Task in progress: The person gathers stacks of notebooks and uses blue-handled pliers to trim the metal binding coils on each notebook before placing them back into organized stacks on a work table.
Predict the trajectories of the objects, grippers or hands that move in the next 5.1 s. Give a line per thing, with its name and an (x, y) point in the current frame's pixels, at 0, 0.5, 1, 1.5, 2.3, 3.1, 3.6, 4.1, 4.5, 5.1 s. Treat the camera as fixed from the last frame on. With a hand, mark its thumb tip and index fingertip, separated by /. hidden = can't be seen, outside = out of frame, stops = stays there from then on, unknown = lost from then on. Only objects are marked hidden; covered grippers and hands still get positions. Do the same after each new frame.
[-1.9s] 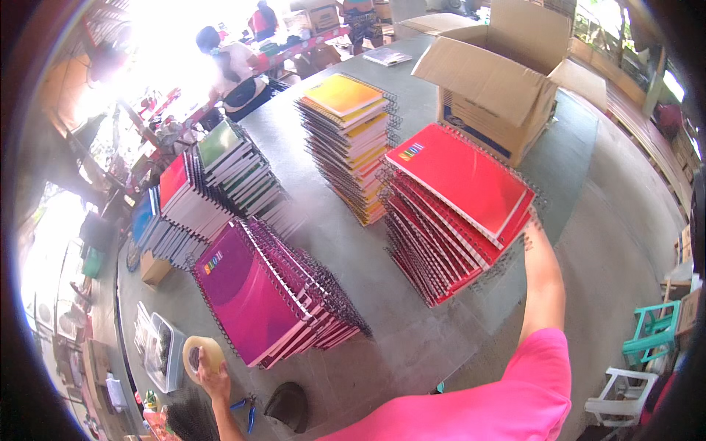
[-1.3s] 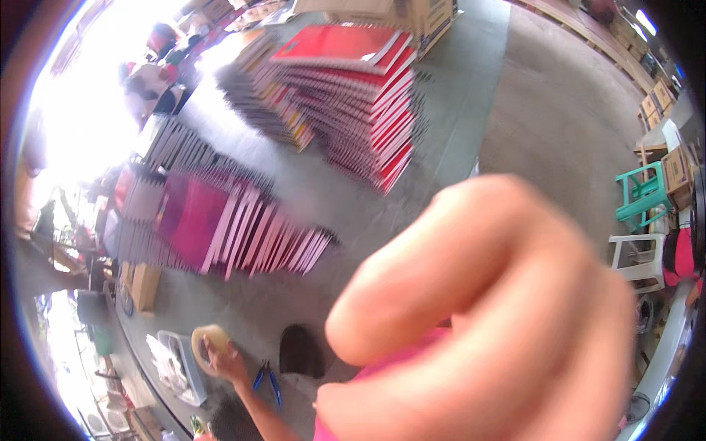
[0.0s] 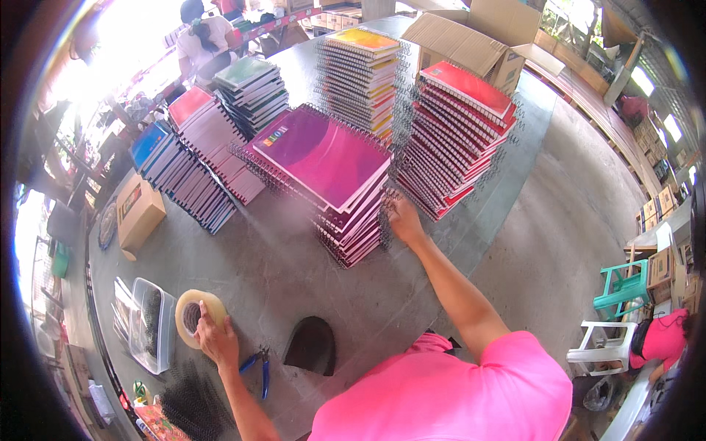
stack of purple spiral notebooks: (342, 209) (344, 217) (368, 202) (340, 219) stops
bundle of purple spiral notebooks: (318, 160) (330, 168) (364, 156) (311, 172) (322, 158) (332, 154) (468, 215) (459, 258) (457, 261) (473, 275)
left hand: (223, 321)/(198, 302) (215, 320)/(189, 299) (245, 282)/(227, 262) (390, 334)/(385, 302) (247, 170)/(280, 171) (285, 153)/(296, 157) (474, 251)/(424, 175) (432, 201)/(458, 210) (443, 207)/(467, 224) (478, 229)/(482, 234)
right hand: (385, 207)/(382, 198) (400, 198)/(392, 187) (421, 199)/(411, 190) (522, 93)/(499, 103) (326, 85)/(320, 131) (322, 99)/(322, 125) (504, 193)/(466, 186) (448, 304)/(492, 243) (447, 301)/(496, 244) (460, 310)/(495, 271)

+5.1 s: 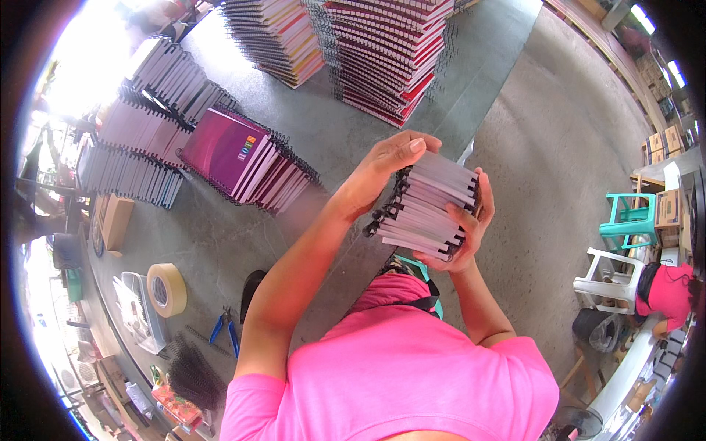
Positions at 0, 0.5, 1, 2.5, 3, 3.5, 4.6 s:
stack of purple spiral notebooks: (245, 161) (245, 161) (245, 161) (245, 161) (222, 152) (228, 127) (177, 185)
bundle of purple spiral notebooks: (428, 205) (426, 195) (423, 201) (259, 239) (340, 244) (324, 241) (279, 189)
clear plastic tub of coil offcuts: (141, 311) (141, 311) (141, 311) (141, 311) (141, 311) (141, 311) (144, 286)
left hand: (419, 145)/(435, 151) (423, 140)/(432, 144) (397, 119)/(446, 148) (175, 324)/(204, 287) (246, 167)/(265, 168) (270, 150)/(270, 141) (164, 336)/(162, 325)
right hand: (413, 251)/(453, 201) (409, 241)/(478, 178) (401, 252)/(475, 195) (258, 239)/(245, 246) (338, 203)/(303, 226) (323, 205)/(287, 233) (272, 187)/(243, 210)

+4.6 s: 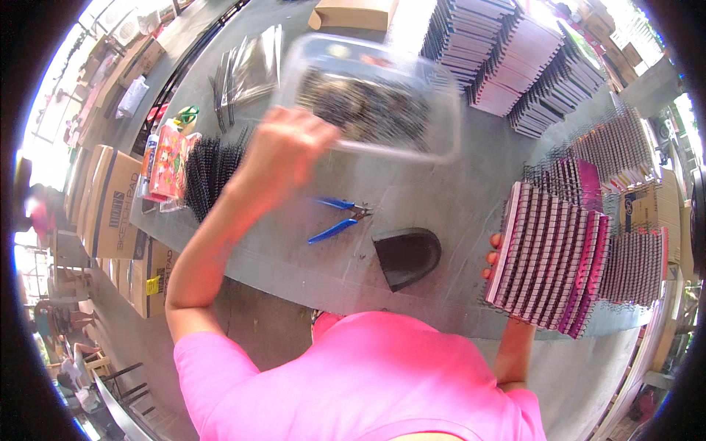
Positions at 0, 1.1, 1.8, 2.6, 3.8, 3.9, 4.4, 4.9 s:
bundle of purple spiral notebooks: (546, 259) (512, 227) (511, 255) (496, 242) (499, 235) (499, 235) (500, 235) (501, 228)
clear plastic tub of coil offcuts: (370, 99) (408, 165) stops
blue-handled pliers: (340, 217) (311, 148) (446, 178) (426, 170) (443, 167) (443, 164) (450, 167) (457, 161)
left hand: (309, 146)/(324, 139) (288, 160)/(306, 141) (420, 188)/(436, 163) (407, 177)/(424, 149) (418, 165)/(430, 146) (418, 163)/(429, 142) (422, 169)/(434, 152) (428, 161)/(439, 144)
right hand: (548, 255)/(515, 224) (543, 243)/(513, 214) (543, 254)/(512, 228) (546, 234)/(514, 210) (547, 219)/(519, 202) (547, 218)/(519, 202) (550, 217)/(522, 201) (550, 212)/(520, 194)

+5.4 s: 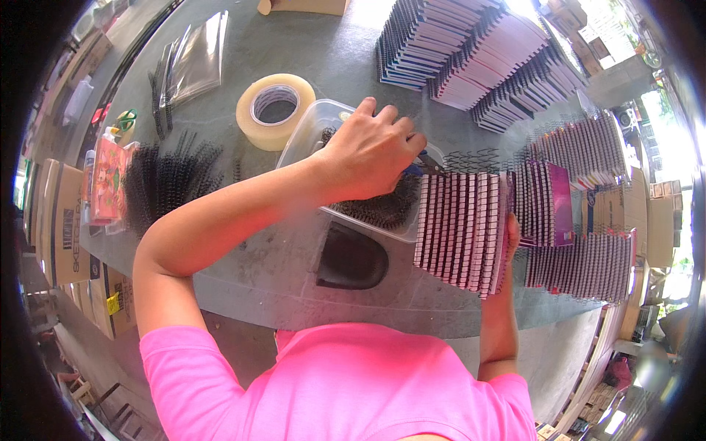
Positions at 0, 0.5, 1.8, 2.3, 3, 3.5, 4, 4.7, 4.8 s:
bundle of purple spiral notebooks: (463, 232) (461, 230) (459, 228) (457, 228) (457, 227) (456, 230) (466, 254) (448, 252) (450, 251)
blue-handled pliers: (419, 164) (419, 162) (435, 161) (436, 159) (439, 162) (345, 161) (414, 162) (396, 147) (405, 168)
left hand: (389, 168)/(402, 145) (389, 162)/(408, 139) (402, 162)/(423, 137) (403, 159)/(428, 133) (400, 166)/(426, 137) (337, 176)/(331, 153) (423, 196)/(418, 176) (400, 183)/(399, 163) (406, 197)/(407, 176)
right hand: (514, 217)/(484, 197) (511, 216)/(479, 197) (509, 213)/(473, 198) (506, 213)/(471, 200) (506, 212)/(467, 199) (506, 216)/(472, 200) (511, 238)/(478, 215) (499, 238)/(466, 216) (502, 237)/(469, 216)

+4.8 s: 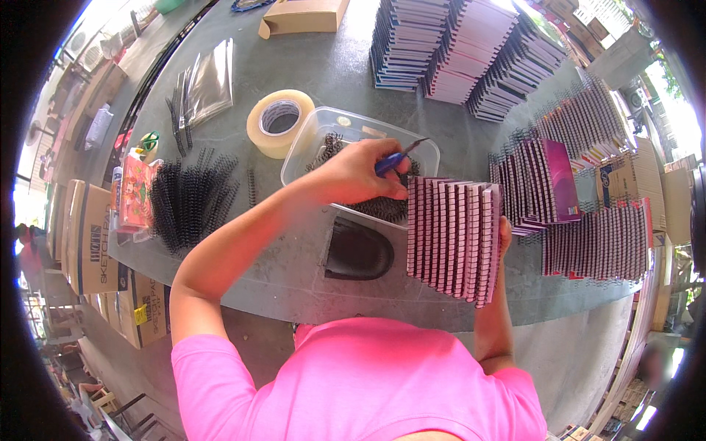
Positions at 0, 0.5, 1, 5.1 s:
blue-handled pliers: (395, 160) (423, 170) (377, 215) (393, 223)
left hand: (399, 187)/(399, 167) (431, 182)/(422, 166) (393, 199)/(396, 219) (416, 198)/(401, 226)

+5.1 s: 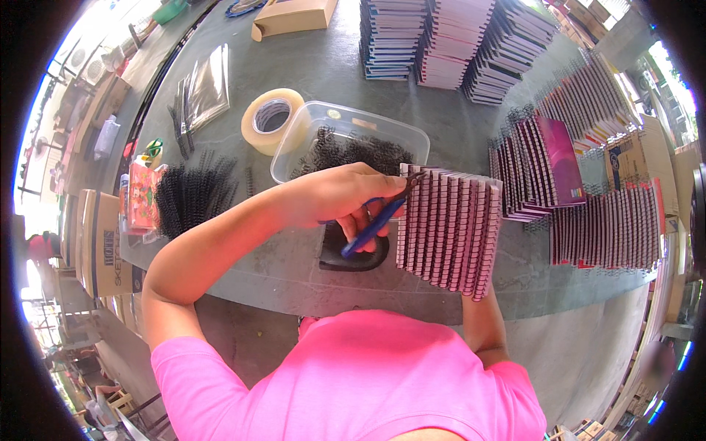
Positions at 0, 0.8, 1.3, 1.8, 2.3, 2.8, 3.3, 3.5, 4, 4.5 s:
blue-handled pliers: (381, 212) (404, 183) (414, 184) (420, 181) (400, 212) (408, 217) (429, 187) (430, 194) (423, 219) (428, 218)
left hand: (402, 184)/(391, 215) (405, 192)/(384, 175) (419, 199)/(394, 184) (420, 193)/(394, 177) (425, 194)/(404, 211) (434, 187)/(412, 227) (431, 201)/(402, 187) (435, 198)/(404, 208) (443, 188)/(429, 234) (456, 192)/(427, 230)

